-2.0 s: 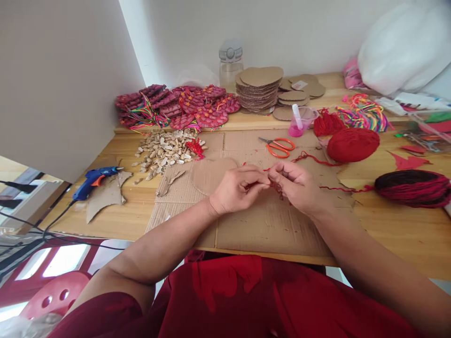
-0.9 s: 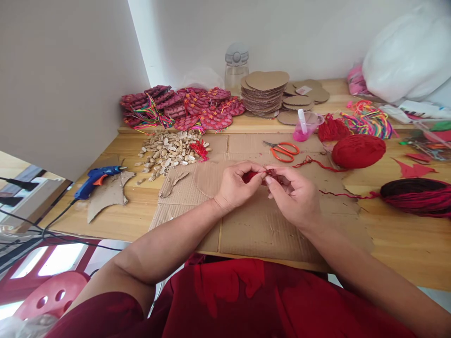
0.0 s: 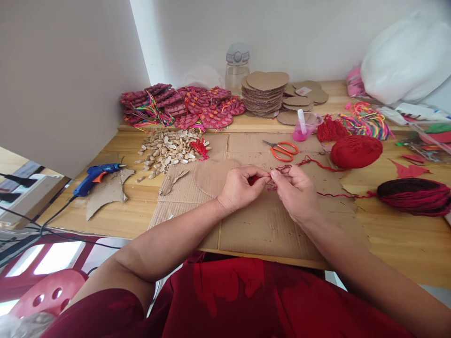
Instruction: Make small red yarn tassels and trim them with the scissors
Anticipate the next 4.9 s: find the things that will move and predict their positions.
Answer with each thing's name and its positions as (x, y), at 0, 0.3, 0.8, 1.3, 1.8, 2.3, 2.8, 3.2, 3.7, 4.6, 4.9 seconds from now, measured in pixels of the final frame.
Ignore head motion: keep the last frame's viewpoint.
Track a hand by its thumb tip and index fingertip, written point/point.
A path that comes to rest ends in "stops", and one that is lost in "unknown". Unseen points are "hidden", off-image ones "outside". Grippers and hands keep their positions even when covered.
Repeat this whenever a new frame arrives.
small red yarn tassel with dark tie: (256, 178) (251, 172) (270, 184) (262, 175) (273, 183) (265, 178) (256, 173) (256, 173) (257, 173) (254, 174) (250, 168)
left hand: (269, 178)/(271, 180) (257, 171)/(260, 172) (270, 184)/(276, 186) (258, 174)/(263, 177) (270, 181)/(274, 183) (269, 175)/(270, 174) (265, 171)/(268, 169) (263, 171)/(266, 170) (270, 173)/(267, 176) (263, 175)/(265, 178) (258, 167)/(260, 169)
right hand: (272, 170)/(273, 175) (261, 180)/(266, 188) (274, 176)/(280, 181) (261, 186)/(269, 195) (270, 181)/(277, 182) (267, 178)/(269, 182) (268, 175)/(269, 166) (269, 164)/(270, 169) (271, 167)/(270, 171) (268, 168)/(270, 173) (262, 168)/(267, 169)

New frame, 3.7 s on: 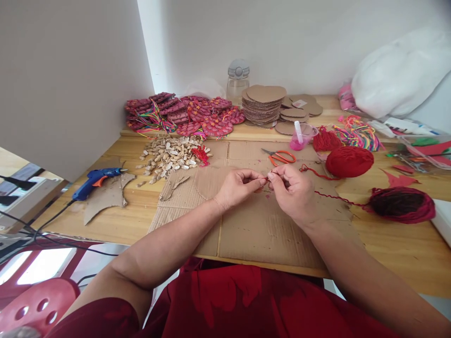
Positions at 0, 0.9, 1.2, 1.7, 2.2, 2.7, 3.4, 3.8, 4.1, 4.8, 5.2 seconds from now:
small red yarn tassel with dark tie: (256, 180) (253, 181) (249, 175) (261, 187) (253, 178) (259, 190) (257, 177) (255, 182) (255, 183) (253, 193) (250, 188)
left hand: (269, 180)/(266, 184) (262, 182)/(264, 186) (257, 175)/(259, 176) (260, 186)/(264, 192) (258, 175)/(261, 177) (257, 188)/(262, 194) (263, 177)/(262, 177) (264, 177)/(261, 176) (264, 177)/(261, 177) (268, 179)/(264, 184) (264, 174)/(260, 177)
right hand: (270, 175)/(269, 178) (267, 176)/(269, 180) (261, 175)/(266, 177) (265, 187)/(266, 192) (261, 182)/(266, 184) (265, 186)/(268, 191) (260, 184)/(265, 187) (260, 182)/(263, 185) (259, 183)/(262, 176) (266, 175)/(266, 179) (267, 174)/(265, 178)

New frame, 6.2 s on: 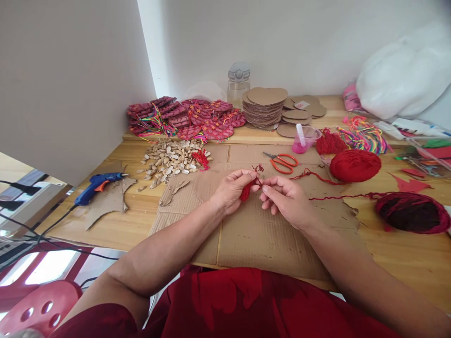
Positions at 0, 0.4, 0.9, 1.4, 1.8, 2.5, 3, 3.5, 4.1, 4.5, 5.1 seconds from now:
small red yarn tassel with dark tie: (247, 190) (247, 189) (251, 196) (253, 202) (256, 195) (256, 195) (251, 196) stops
left hand: (260, 173)/(256, 178) (259, 171)/(255, 177) (267, 182)/(263, 184) (273, 189)/(268, 192) (271, 184)/(266, 189) (270, 183)/(265, 186) (266, 179)/(262, 183) stops
right hand: (261, 186)/(260, 188) (261, 187)/(260, 187) (265, 187)/(261, 187) (265, 197)/(267, 198) (264, 191)/(267, 193) (265, 190)/(265, 192) (267, 188)/(269, 187) stops

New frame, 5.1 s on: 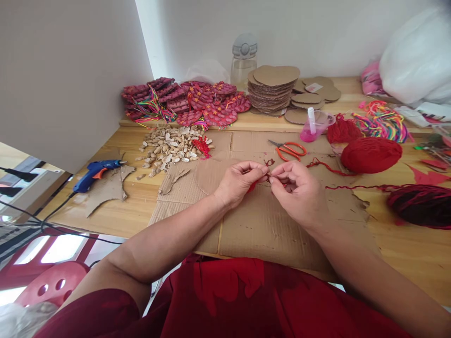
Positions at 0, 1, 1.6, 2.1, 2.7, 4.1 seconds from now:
right hand: (270, 179)/(273, 177) (280, 171)/(281, 172) (269, 177)/(268, 176) (275, 172)/(273, 176) (270, 175)/(271, 176) (267, 179)/(267, 182)

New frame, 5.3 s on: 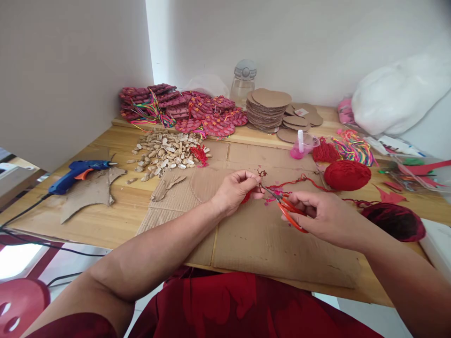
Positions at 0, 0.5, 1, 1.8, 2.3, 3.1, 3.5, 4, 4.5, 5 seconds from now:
orange-handled scissors: (283, 204) (286, 210) (285, 214) (301, 184) (288, 173) stops
left hand: (265, 177)/(258, 182) (270, 181)/(261, 185) (272, 184)/(264, 188) (264, 179)/(260, 182) (262, 175)/(258, 180) (261, 172)/(258, 177) (261, 172)/(258, 178) (262, 176)/(259, 178) (262, 177)/(260, 179) (264, 179)/(260, 181)
right hand: (283, 213)/(292, 217) (284, 216)/(305, 221) (284, 218)/(304, 223) (298, 189)/(309, 196) (271, 199)/(270, 201) (261, 182)/(260, 183) (265, 185)/(267, 180) (266, 184)/(268, 189) stops

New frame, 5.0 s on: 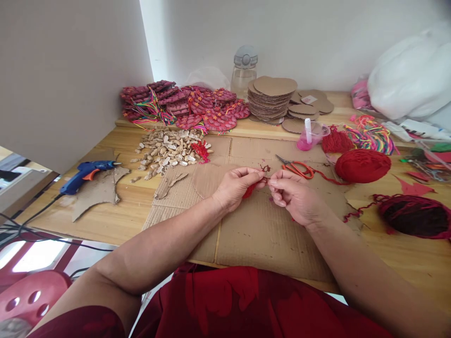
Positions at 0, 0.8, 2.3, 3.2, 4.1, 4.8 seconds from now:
small red yarn tassel with dark tie: (251, 190) (251, 189) (252, 188) (260, 185) (262, 192) (261, 180)
left hand: (267, 173)/(263, 175) (267, 172)/(262, 175) (268, 174)/(262, 176) (272, 181)/(267, 183) (276, 183)/(269, 187) (270, 178)/(265, 179)
right hand: (269, 181)/(275, 184) (264, 179)/(266, 182) (259, 185)/(262, 189) (274, 174)/(278, 177) (287, 164)/(292, 167) (271, 175)/(274, 183)

